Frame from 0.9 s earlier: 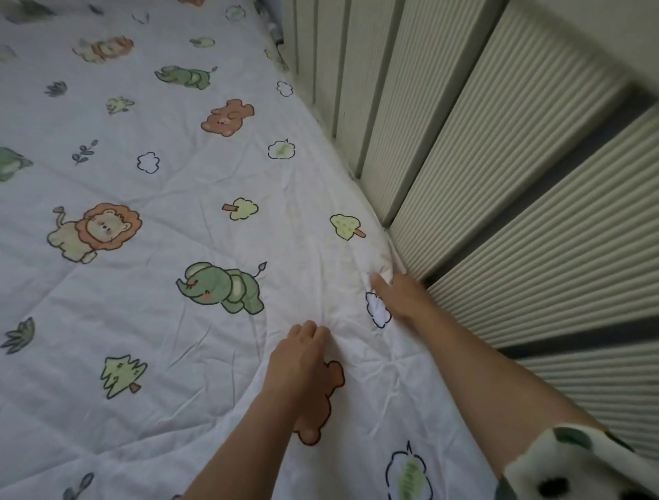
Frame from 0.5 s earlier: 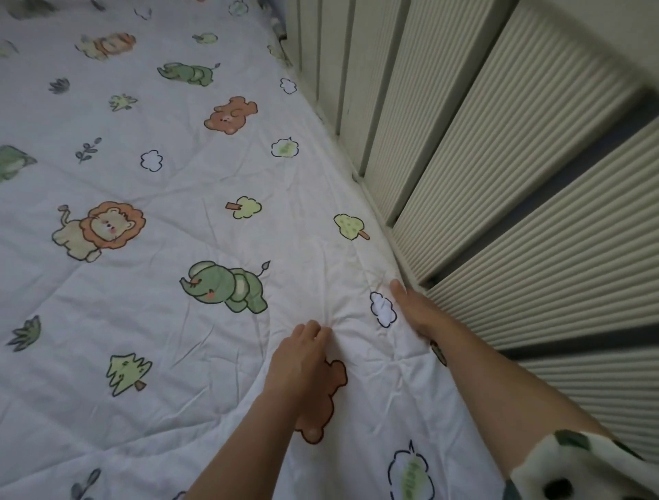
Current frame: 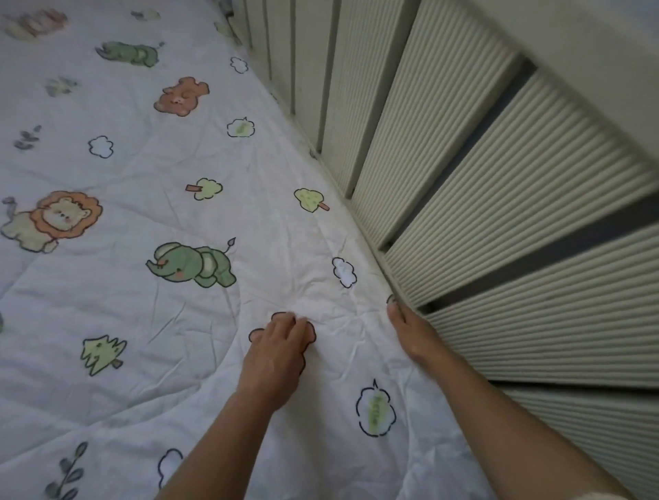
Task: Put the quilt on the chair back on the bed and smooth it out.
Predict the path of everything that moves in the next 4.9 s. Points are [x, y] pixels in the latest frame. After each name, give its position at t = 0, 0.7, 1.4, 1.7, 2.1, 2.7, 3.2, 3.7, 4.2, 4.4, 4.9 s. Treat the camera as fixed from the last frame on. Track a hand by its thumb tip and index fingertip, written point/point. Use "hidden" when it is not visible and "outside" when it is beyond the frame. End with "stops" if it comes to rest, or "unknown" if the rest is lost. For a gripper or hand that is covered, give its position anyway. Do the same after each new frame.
white quilt with cartoon animal print: [170, 253] [214, 321] [145, 399] [100, 464] [118, 478] outside outside outside outside outside outside
left hand: [295, 355]/[308, 334] [342, 453]/[360, 407] outside outside/[256, 496] outside outside outside outside outside outside outside
right hand: [390, 301]/[392, 299] [474, 465]/[481, 464] outside [374, 481]/[370, 425] outside outside outside outside outside outside outside

